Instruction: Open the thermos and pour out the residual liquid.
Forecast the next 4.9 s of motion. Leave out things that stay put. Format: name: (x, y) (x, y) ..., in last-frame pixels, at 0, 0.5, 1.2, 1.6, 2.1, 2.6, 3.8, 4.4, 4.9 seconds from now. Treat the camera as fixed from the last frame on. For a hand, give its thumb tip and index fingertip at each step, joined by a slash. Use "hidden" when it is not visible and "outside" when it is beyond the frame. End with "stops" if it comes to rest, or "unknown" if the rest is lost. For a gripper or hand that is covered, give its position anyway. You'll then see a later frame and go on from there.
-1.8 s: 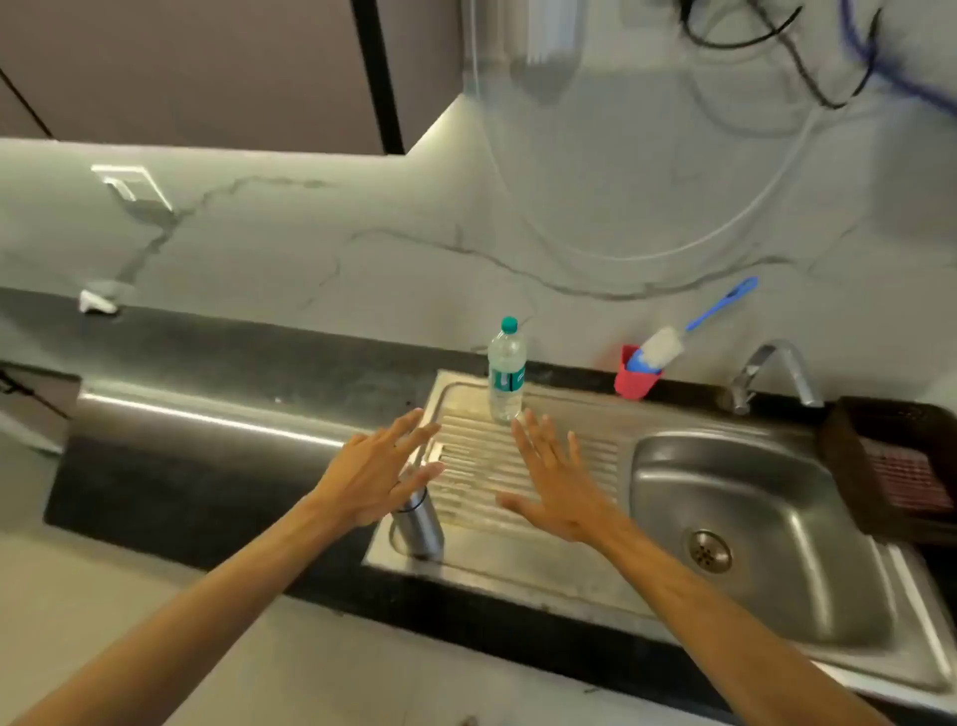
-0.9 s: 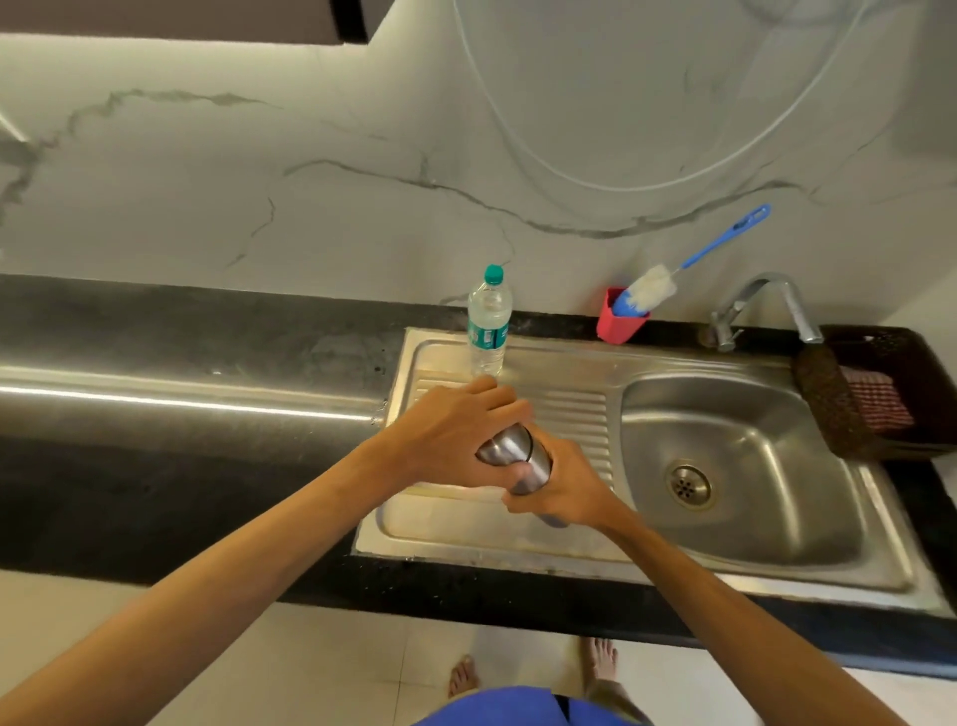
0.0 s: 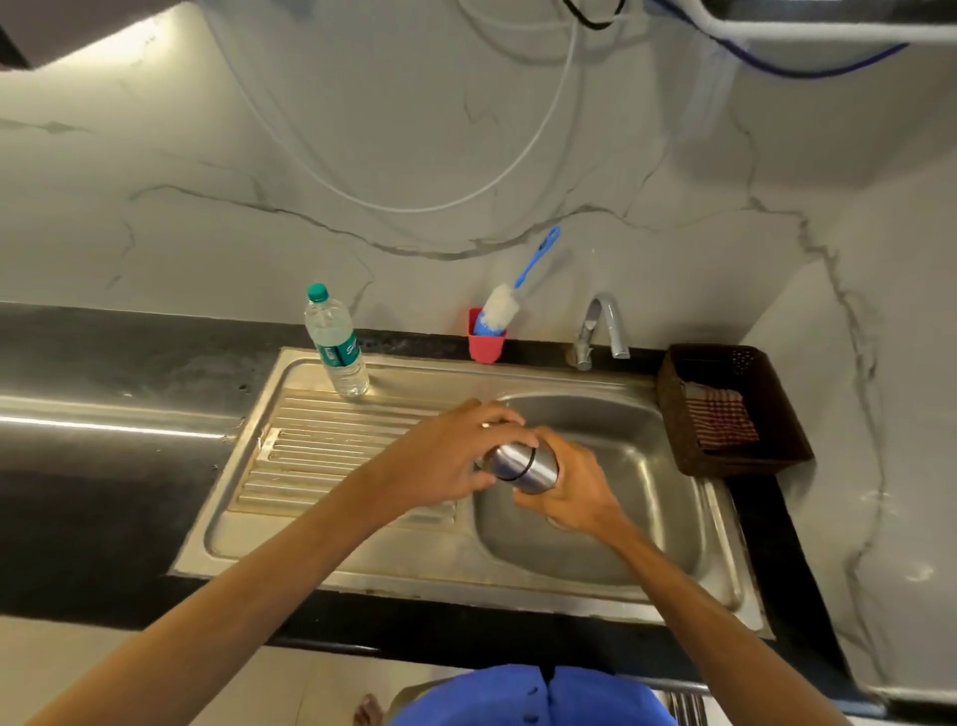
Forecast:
stainless steel thermos body: (540, 472) (534, 465) (375, 469) (297, 480) (269, 463) (422, 485) (418, 487) (287, 497) (115, 506)
steel thermos cup lid: (508, 458) (437, 428) (234, 541) (236, 537) stops
black thermos stopper: hidden (501, 440) (385, 443) (356, 429) (352, 425) (474, 426) (474, 442) (366, 429) (330, 504)
left hand: (497, 486)/(537, 433) (451, 427)/(426, 424) (264, 558)/(233, 529) (259, 559)/(228, 513) (314, 508)/(282, 451) (415, 538)/(386, 473) (420, 530)/(385, 470) (290, 549)/(262, 488) (156, 553)/(107, 501)
right hand: (514, 501)/(522, 441) (512, 498)/(516, 447) (358, 503)/(372, 445) (287, 497)/(331, 434) (274, 472)/(308, 418) (453, 403)/(466, 430) (452, 436)/(462, 428) (377, 469)/(334, 427) (302, 531)/(306, 483)

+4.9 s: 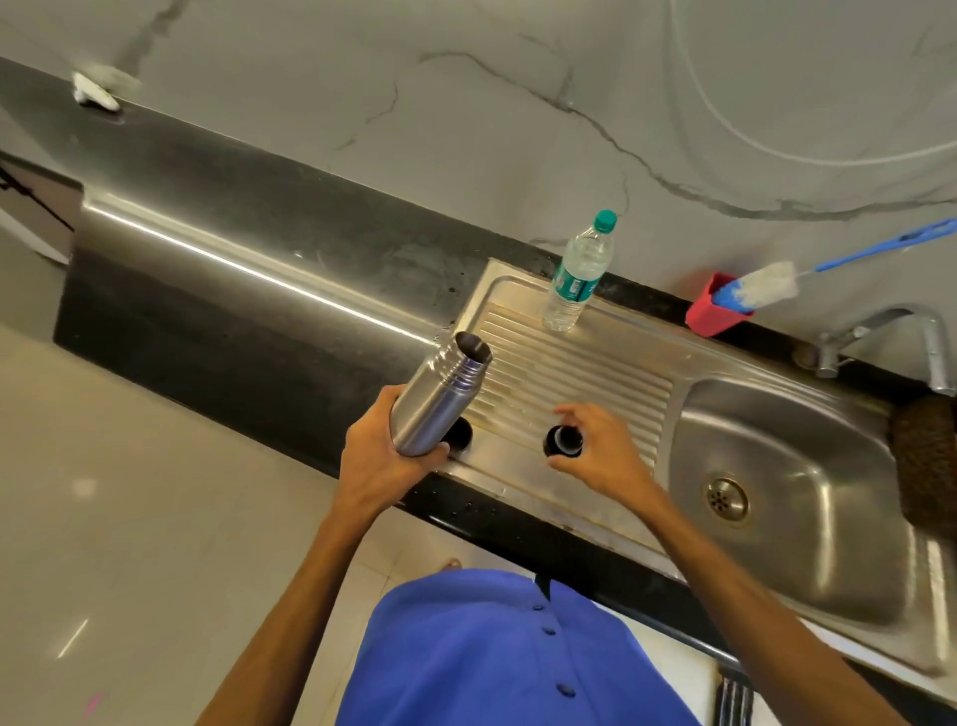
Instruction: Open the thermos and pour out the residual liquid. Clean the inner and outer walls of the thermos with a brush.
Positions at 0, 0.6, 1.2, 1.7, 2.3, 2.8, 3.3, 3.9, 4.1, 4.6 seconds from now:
stainless steel thermos body: (437, 400) (410, 393) (596, 376) (885, 460) outside outside outside (809, 424) (746, 397) (684, 366)
black thermos stopper: (564, 442) (534, 466) stops
left hand: (450, 450)/(418, 389) (425, 442)/(394, 386) (589, 432)/(569, 371) (776, 488)/(750, 404) (791, 460)/(794, 441) (791, 464)/(794, 451) (869, 480)/(846, 456) (845, 439)/(802, 379) (770, 421)/(747, 366) (709, 387)/(684, 344)
right hand: (550, 464)/(554, 417) (510, 477)/(533, 429) (574, 400)/(593, 357) (837, 456)/(880, 423) outside outside outside (828, 469)/(819, 387) (902, 332)/(872, 304) (877, 242)/(863, 222)

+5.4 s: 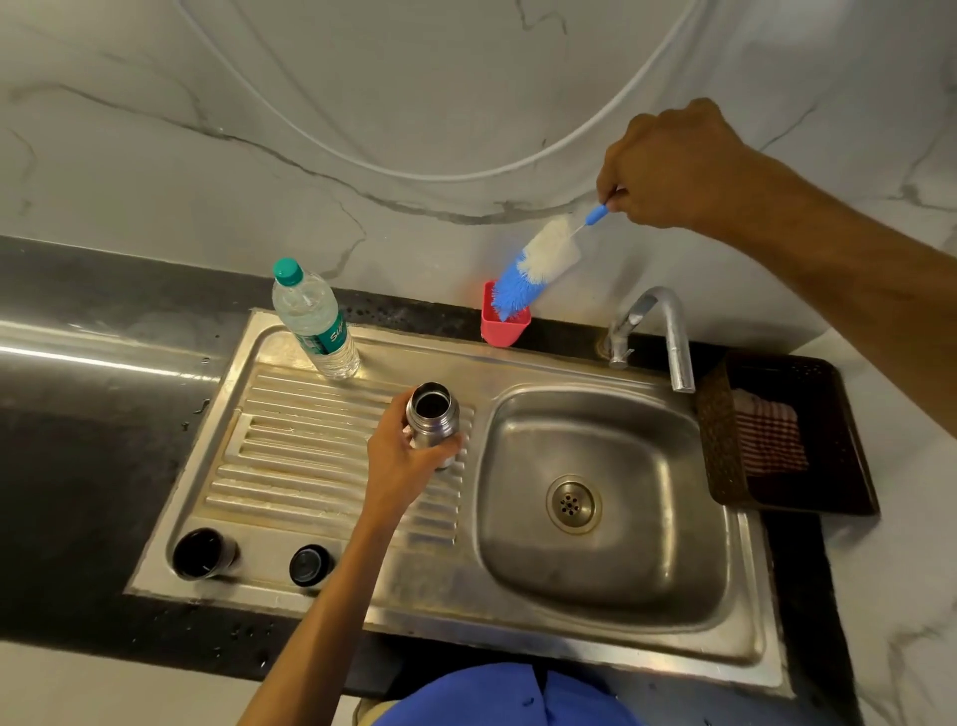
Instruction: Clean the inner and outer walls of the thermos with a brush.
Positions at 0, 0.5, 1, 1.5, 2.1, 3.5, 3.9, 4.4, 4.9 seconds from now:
stainless steel thermos body: (434, 422) (434, 422) (433, 421) (450, 394) (512, 403) (552, 447) (558, 464) (483, 458) (503, 465)
blue and white bottle brush: (556, 247) (569, 243) (569, 239) (634, 250) (816, 357) (671, 464) (643, 472) (608, 462) (606, 455)
left hand: (460, 442)/(431, 399) (462, 448)/(435, 404) (464, 450)/(439, 414) (474, 430)/(442, 389) (540, 447)/(505, 392) (567, 498)/(548, 414) (568, 509)/(557, 422) (513, 500)/(487, 411) (527, 497)/(503, 422)
right hand: (615, 190)/(611, 190) (640, 187)/(637, 185) (648, 186)/(644, 182) (797, 240)/(793, 235) outside (913, 517)/(857, 472) (800, 524)/(799, 523) (845, 522)/(827, 493) (717, 507)/(744, 523)

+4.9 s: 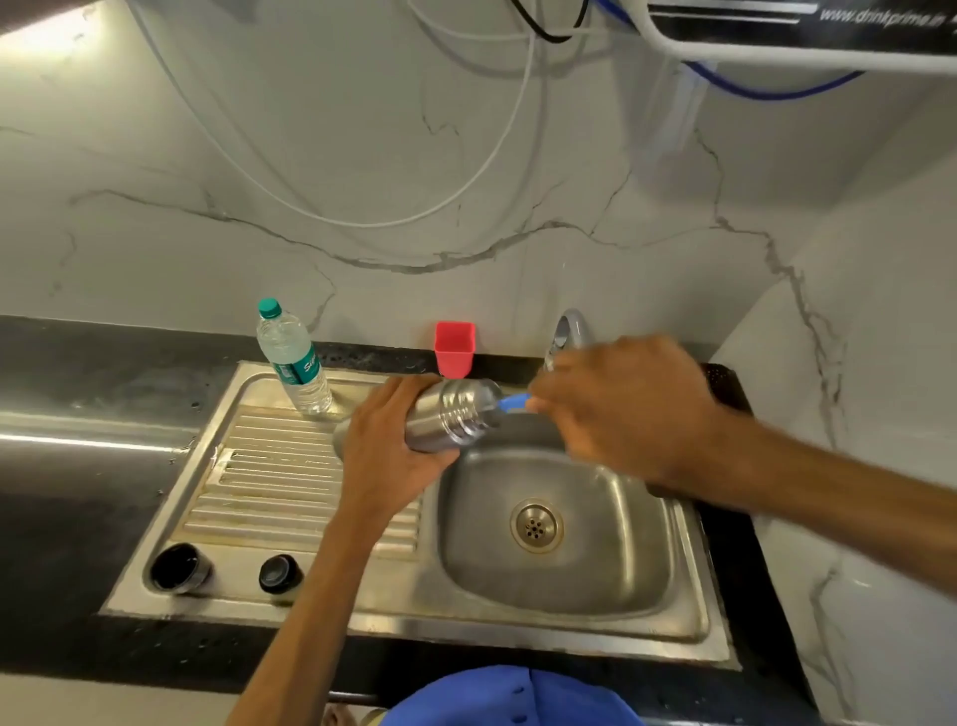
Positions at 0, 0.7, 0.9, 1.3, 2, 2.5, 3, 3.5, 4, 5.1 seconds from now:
stainless steel thermos body: (429, 421) (443, 421) (411, 437) (404, 427) (419, 427) (382, 385) (428, 427) (414, 442) (418, 431) (360, 419)
blue and white bottle brush: (505, 404) (516, 409) (495, 408) (499, 398) (508, 424) (481, 404) (502, 423) (504, 425) (497, 429) (542, 359)
left hand: (451, 448)/(427, 386) (467, 450)/(446, 389) (432, 469)/(418, 404) (428, 456)/(411, 391) (447, 458)/(438, 394) (409, 406)/(399, 349) (444, 467)/(450, 396) (414, 491)/(433, 437) (446, 469)/(450, 409) (375, 458)/(366, 406)
right hand: (559, 400)/(577, 408) (536, 401)/(548, 402) (597, 380)/(613, 385) (605, 361)/(620, 373) (582, 428)/(607, 433) (559, 415)/(612, 445) (555, 436)/(555, 425) (668, 378)/(641, 384) (550, 426)/(584, 441) (671, 361)/(661, 327)

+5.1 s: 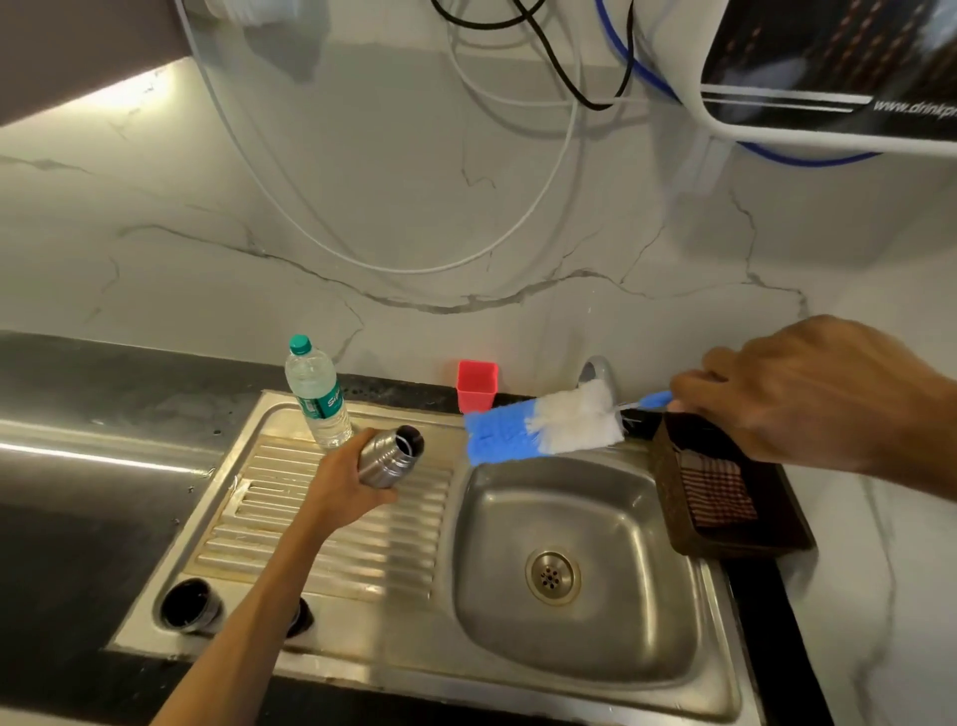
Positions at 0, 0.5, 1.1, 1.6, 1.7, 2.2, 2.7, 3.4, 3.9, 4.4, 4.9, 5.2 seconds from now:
stainless steel thermos body: (383, 461) (383, 480) (381, 489) (400, 485) (410, 485) (470, 459) (458, 472) (526, 509) (488, 485) (529, 473) (519, 467) (474, 477)
blue and white bottle brush: (577, 419) (539, 334) (497, 356) (534, 332) (550, 329) (613, 396) (605, 416) (573, 439) (590, 436) (622, 434) (605, 441) (597, 462)
left hand: (396, 503)/(390, 448) (412, 491)/(389, 458) (415, 489)/(363, 459) (433, 462)/(410, 442) (446, 461)/(423, 443) (509, 435)/(478, 426) (503, 450)/(463, 434) (567, 538)/(535, 467) (533, 470)/(488, 441) (554, 520)/(523, 453) (547, 511)/(508, 453) (512, 477)/(457, 455)
right hand: (714, 430)/(704, 395) (613, 322)/(614, 326) (545, 337)/(543, 341) (584, 304)/(601, 313) (610, 306)/(640, 320) (722, 398)/(710, 399) (724, 424)/(710, 413) (679, 438)/(710, 462) (695, 466)/(717, 501) (688, 463)/(709, 500) (671, 478)/(682, 516) (678, 519)/(697, 560)

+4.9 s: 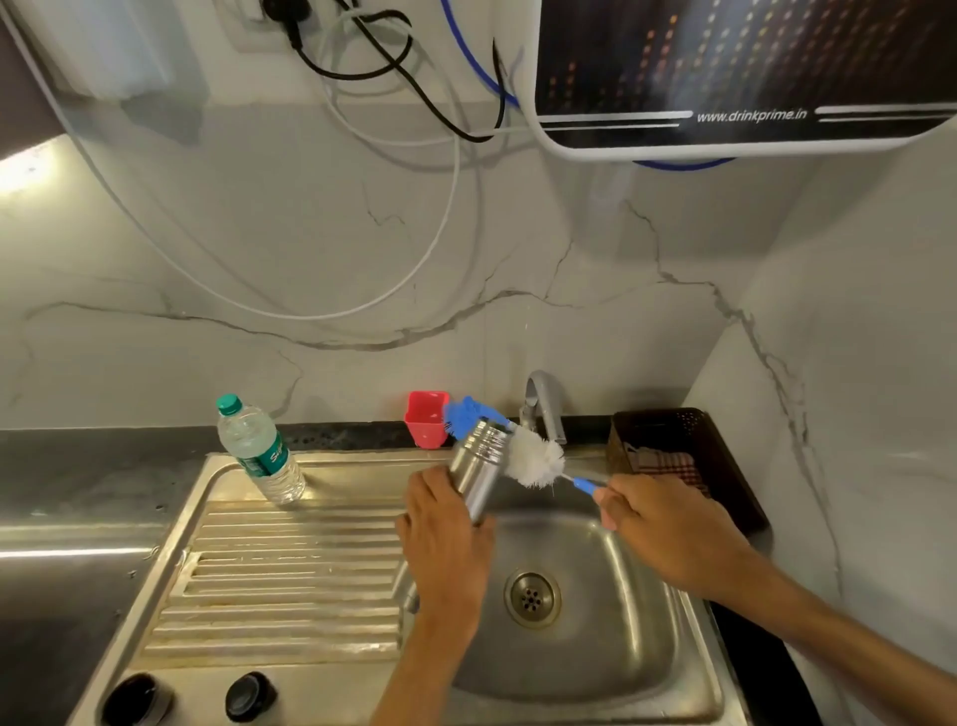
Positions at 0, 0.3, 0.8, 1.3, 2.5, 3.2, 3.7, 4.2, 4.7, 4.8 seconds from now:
stainless steel thermos body: (464, 495) (419, 514) (484, 522) (416, 500) (305, 503) (354, 469) (485, 443) (438, 430) (396, 427) (389, 420)
blue and white bottle brush: (534, 458) (527, 481) (501, 452) (486, 467) (431, 390) (506, 387) (528, 444) (495, 437) (501, 469) (507, 473)
left hand: (498, 536)/(449, 483) (458, 507)/(399, 494) (506, 555)/(476, 493) (438, 485)/(401, 466) (284, 455)/(286, 464) (302, 437)/(332, 446) (452, 393)/(476, 398) (402, 395)/(423, 389) (362, 399)/(383, 395) (356, 394)/(380, 388)
right hand: (600, 486)/(616, 523) (609, 527)/(632, 565) (599, 514)/(607, 514) (575, 523)/(603, 558) (472, 383)/(473, 380) (573, 393)/(560, 388) (589, 541)/(573, 507) (565, 521)/(555, 485) (579, 556)/(565, 523) (579, 557)/(565, 523)

